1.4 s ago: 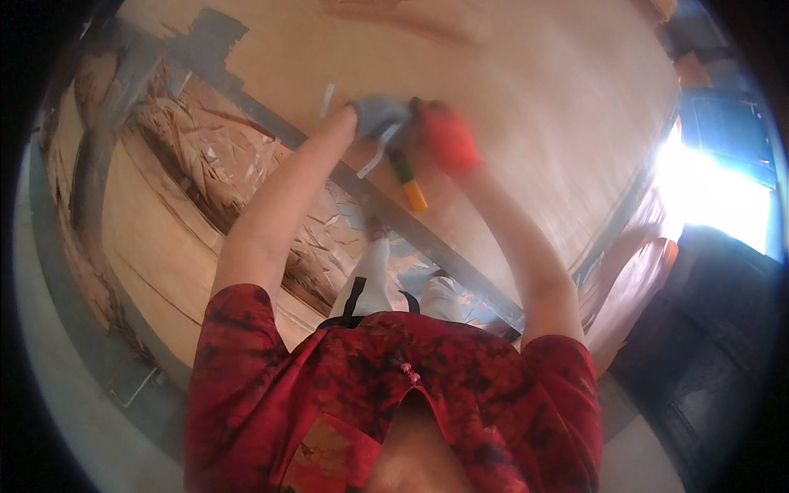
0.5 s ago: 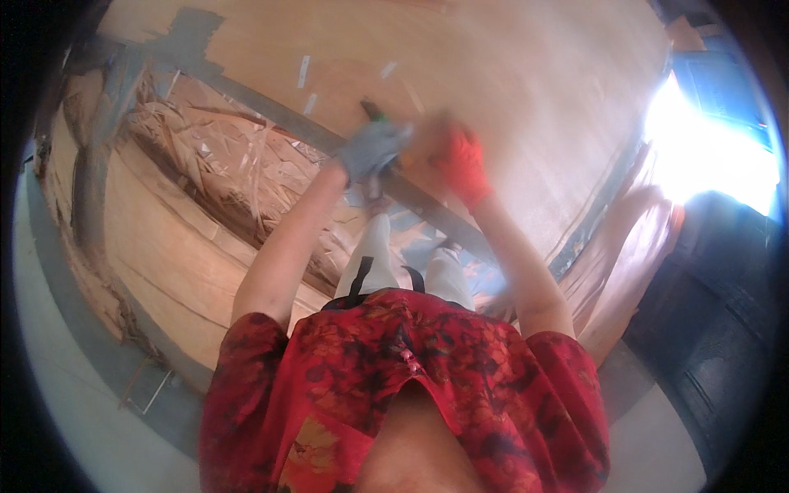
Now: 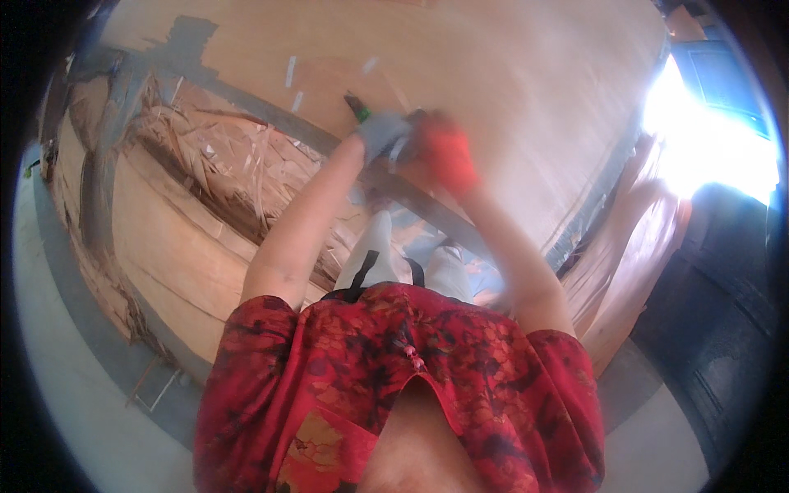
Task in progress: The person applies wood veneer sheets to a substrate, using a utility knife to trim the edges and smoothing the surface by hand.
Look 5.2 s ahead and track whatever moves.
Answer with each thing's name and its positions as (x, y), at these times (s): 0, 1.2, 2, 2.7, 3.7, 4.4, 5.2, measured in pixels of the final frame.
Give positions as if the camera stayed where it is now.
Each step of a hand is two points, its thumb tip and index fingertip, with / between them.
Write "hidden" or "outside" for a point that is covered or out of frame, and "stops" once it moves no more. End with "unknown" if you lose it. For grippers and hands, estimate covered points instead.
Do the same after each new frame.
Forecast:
utility knife with green and yellow handle: (361, 112) (361, 112) (361, 112) (361, 112) (361, 112) (348, 112) outside
strip of white tape: (398, 148) (411, 179) (437, 159) (430, 160) (430, 160) hidden hidden
left hand: (410, 140)/(409, 141) (418, 149)/(418, 159) (416, 160)/(418, 162) (411, 163)/(409, 171) (389, 69)/(389, 80) (276, 88)/(284, 94) outside
right hand: (423, 149)/(413, 119) (427, 177)/(421, 142) (468, 167)/(471, 137) (437, 190)/(426, 172) (405, 99)/(399, 63) (394, 137)/(389, 102) outside

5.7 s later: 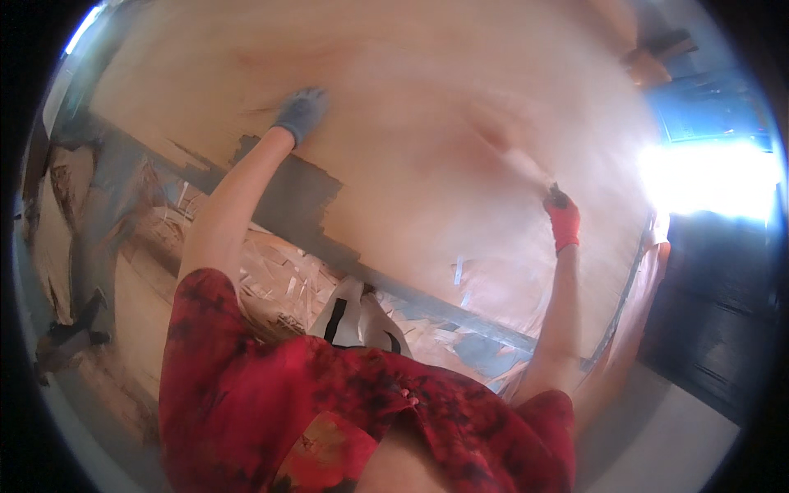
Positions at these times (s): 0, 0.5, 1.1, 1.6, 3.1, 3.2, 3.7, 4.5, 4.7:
utility knife with green and yellow handle: (556, 197) (562, 217) (448, 234) (314, 198) (383, 157) (393, 145) (513, 166) (333, 196) (321, 215)
long narrow wood veneer strip: (425, 111) (425, 111) (413, 99) (326, 49) (372, 59) (371, 54) (403, 38) (241, 131) (238, 149)
left hand: (320, 105)/(322, 92) (330, 89)/(330, 69) (354, 90)/(359, 78) (282, 30)/(293, 24) (307, 91)/(347, 84) (316, 88)/(343, 80) (305, 16)/(328, 8) (185, 102)/(186, 102) (182, 134)/(179, 135)
right hand: (544, 200)/(552, 190) (557, 221)/(561, 205) (445, 251)/(453, 232) (329, 222)/(331, 203) (442, 150)/(456, 127) (464, 133)/(469, 110) (556, 150)/(554, 120) (364, 193)/(375, 177) (348, 207)/(355, 193)

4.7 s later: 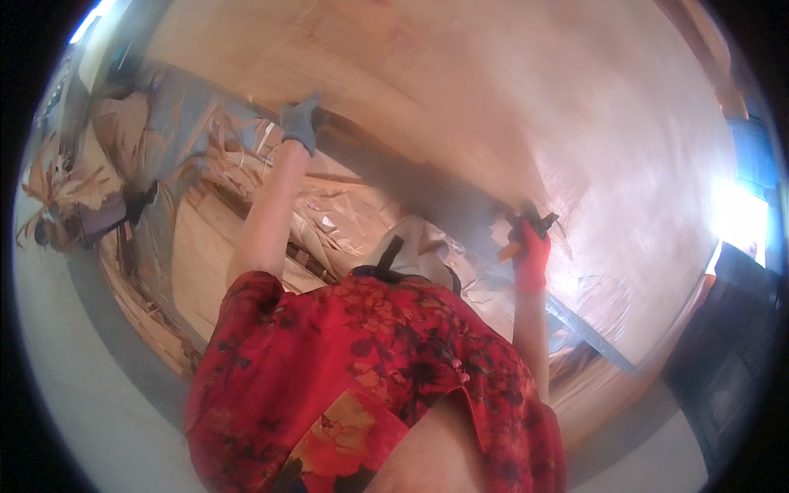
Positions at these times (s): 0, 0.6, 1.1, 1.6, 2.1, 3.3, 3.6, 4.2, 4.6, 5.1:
utility knife with green and yellow handle: (526, 238) (522, 241) (496, 245) (510, 264) (511, 275) (536, 224) (514, 241) (523, 240) (433, 167) (424, 153)
long narrow wood veneer strip: (419, 133) (412, 134) (389, 141) (436, 161) (434, 170) (436, 173) (432, 166) (419, 162) stops
left hand: (315, 89)/(309, 89) (296, 92)/(290, 94) (270, 115)/(262, 118) (374, 113)/(357, 82) (363, 121)/(349, 90) (361, 123)/(349, 93) (361, 122)/(349, 92) (370, 125)/(357, 92) (374, 129)/(361, 97) (388, 130)/(375, 96)
right hand: (526, 220)/(527, 203) (521, 225)/(521, 205) (494, 230)/(498, 210) (516, 245)/(527, 229) (509, 261)/(516, 248) (530, 235)/(528, 209) (518, 247)/(510, 223) (521, 250)/(513, 223) (427, 167)/(422, 143) (417, 147)/(415, 136)

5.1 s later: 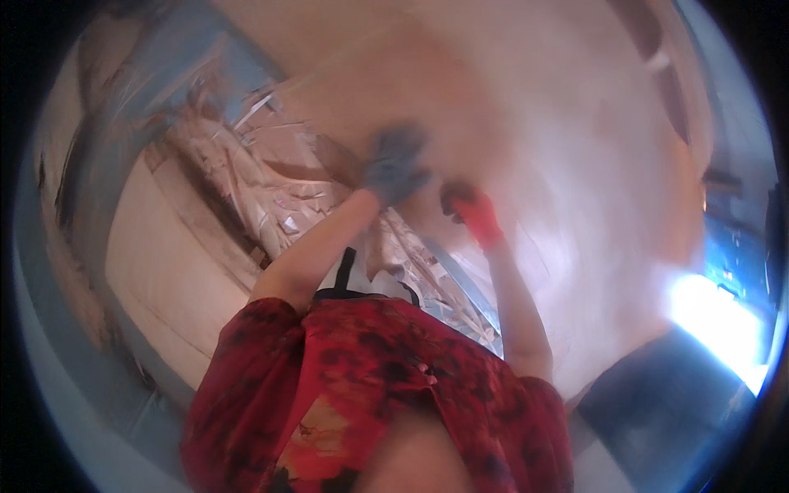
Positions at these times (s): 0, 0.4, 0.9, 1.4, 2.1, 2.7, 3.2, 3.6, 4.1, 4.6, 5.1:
utility knife with green and yellow handle: (454, 205) (491, 191) (502, 200) (597, 237) (629, 262) (658, 289) (543, 258) (431, 193) (431, 174) (424, 171) (432, 176)
long narrow wood veneer strip: (438, 185) (438, 185) (438, 185) (438, 185) (438, 185) (438, 185) (438, 185) (438, 185) (438, 185) (380, 166) (378, 164)
large wood veneer sheet: hidden (651, 244) (651, 244) (654, 284) (670, 303) (671, 263) hidden hidden hidden hidden hidden
left hand: (427, 174)/(423, 136) (400, 180)/(395, 141) (405, 172)/(402, 134) (383, 170)/(381, 135) (377, 172)/(377, 136) (365, 159)/(369, 127) (373, 164)/(369, 128) (391, 170)/(383, 131) (384, 159)/(386, 130) (266, 117)/(234, 118) (284, 77)/(272, 69)
right hand: (451, 198)/(448, 185) (485, 190)/(489, 172) (499, 200)/(506, 182) (594, 233)/(605, 227) (625, 261)/(633, 255) (656, 283)/(660, 279) (541, 250)/(549, 229) (420, 196)/(416, 159) (424, 181)/(435, 156) (418, 179)/(429, 153) (426, 186)/(432, 160)

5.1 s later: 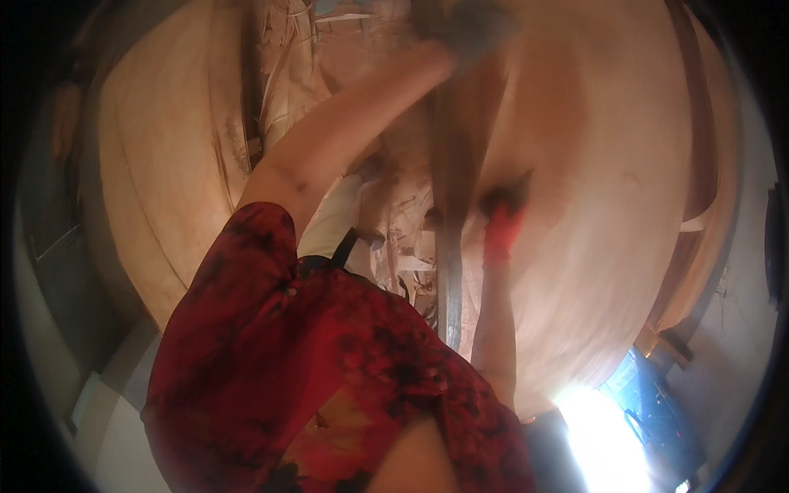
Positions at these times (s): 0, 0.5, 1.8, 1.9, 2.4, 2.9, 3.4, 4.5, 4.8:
utility knife with green and yellow handle: (512, 197) (516, 201) (478, 60) (473, 59) (457, 73) (487, 117) (479, 50) (502, 74) (502, 75)
long narrow wood veneer strip: (505, 154) (487, 160) (480, 143) (479, 145) (460, 160) (450, 165) stops
left hand: (511, 19)/(503, 2) (453, 42)/(466, 23) (463, 30)/(496, 24) (464, 33)/(498, 24) (461, 35)/(480, 34) (463, 49)/(480, 29) (464, 56)/(483, 36) (498, 86)/(518, 55) (503, 92)/(526, 59)
right hand: (501, 201)/(520, 185) (506, 203)/(528, 193) (461, 69)/(490, 57) (457, 69)/(484, 59) (441, 94)/(467, 73) (473, 122)/(488, 99) (482, 56)/(478, 41) (509, 91)/(495, 72) (510, 86)/(498, 68)

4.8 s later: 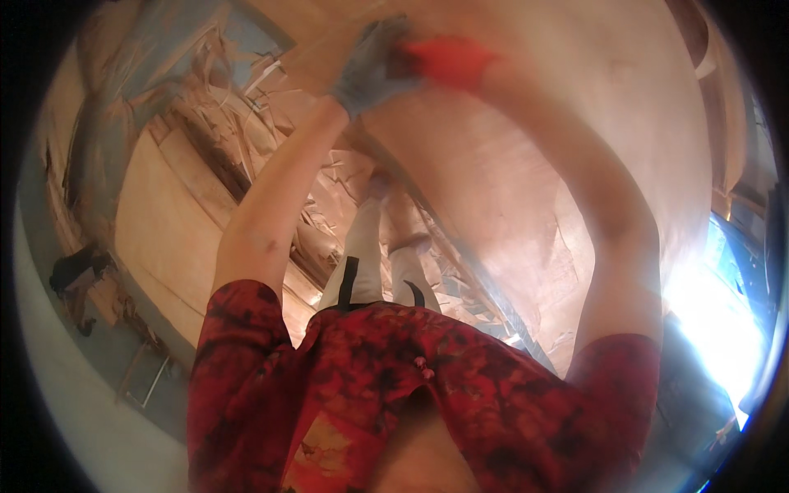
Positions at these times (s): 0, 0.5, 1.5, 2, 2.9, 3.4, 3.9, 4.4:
utility knife with green and yellow handle: (402, 57) (444, 71) (508, 107) (545, 167) (555, 200) (554, 267) (535, 372) (612, 380)
left hand: (416, 72)/(409, 26) (420, 75)/(420, 46) (498, 114)/(509, 70) (505, 127)/(507, 79) (536, 189)/(554, 162) (541, 195)/(562, 172) (536, 182)/(559, 157) (538, 174)/(556, 147)
right hand: (416, 63)/(395, 52) (455, 77)/(433, 62) (513, 112)/(497, 89) (550, 185)/(546, 159) (554, 225)/(555, 196) (537, 289)/(555, 264) (529, 368)/(529, 365) (589, 392)/(609, 380)

